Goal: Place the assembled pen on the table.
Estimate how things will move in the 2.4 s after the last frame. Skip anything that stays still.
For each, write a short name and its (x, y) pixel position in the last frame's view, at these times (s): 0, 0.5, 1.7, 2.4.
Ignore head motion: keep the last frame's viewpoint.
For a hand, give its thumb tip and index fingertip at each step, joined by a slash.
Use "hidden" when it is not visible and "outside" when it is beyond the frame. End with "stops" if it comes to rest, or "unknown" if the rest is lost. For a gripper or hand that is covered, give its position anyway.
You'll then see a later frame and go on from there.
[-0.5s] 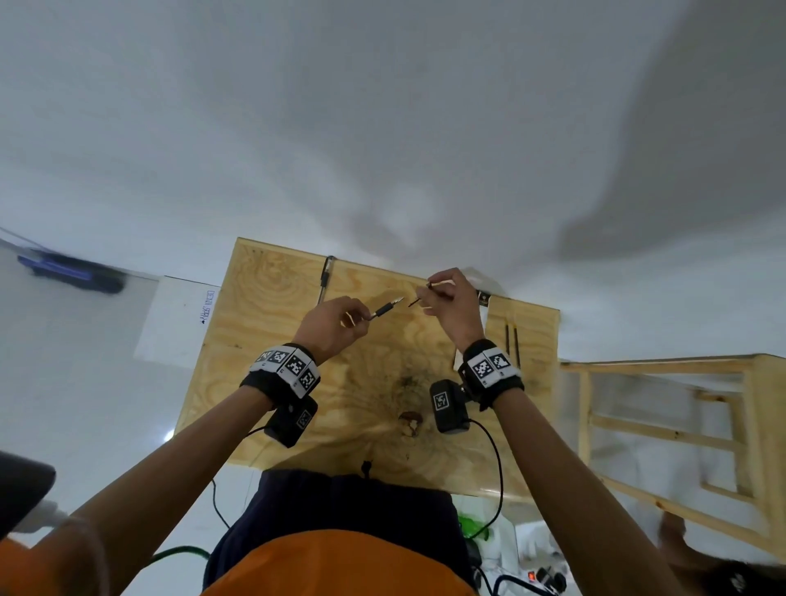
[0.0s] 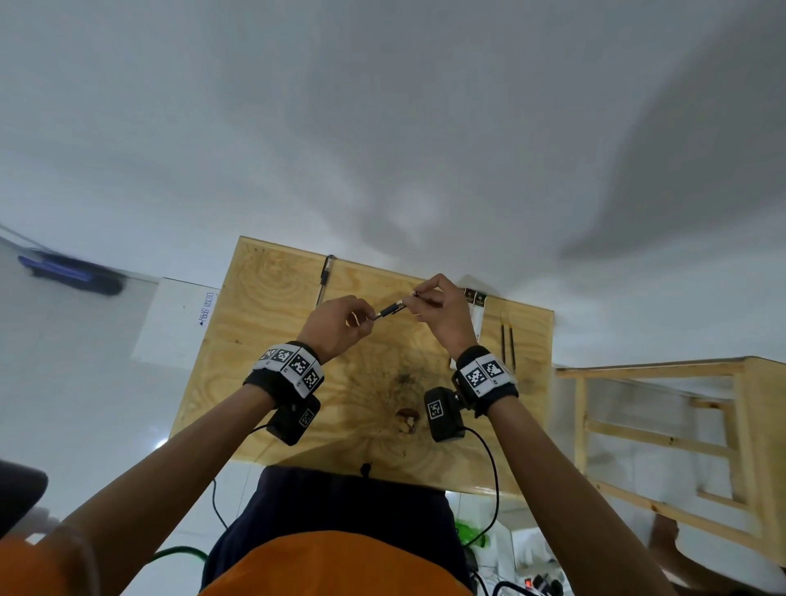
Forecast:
pen with black grip: (375, 316) (376, 309) (340, 288) (340, 288)
black pen cap: (414, 296) (399, 297) (348, 266) (348, 265)
left hand: (371, 322)/(373, 321) (370, 313)/(374, 312) (342, 292)/(338, 296) (340, 296)/(335, 293)
right hand: (404, 298)/(417, 296) (406, 291)/(416, 287) (390, 360)/(389, 312) (390, 359)/(388, 311)

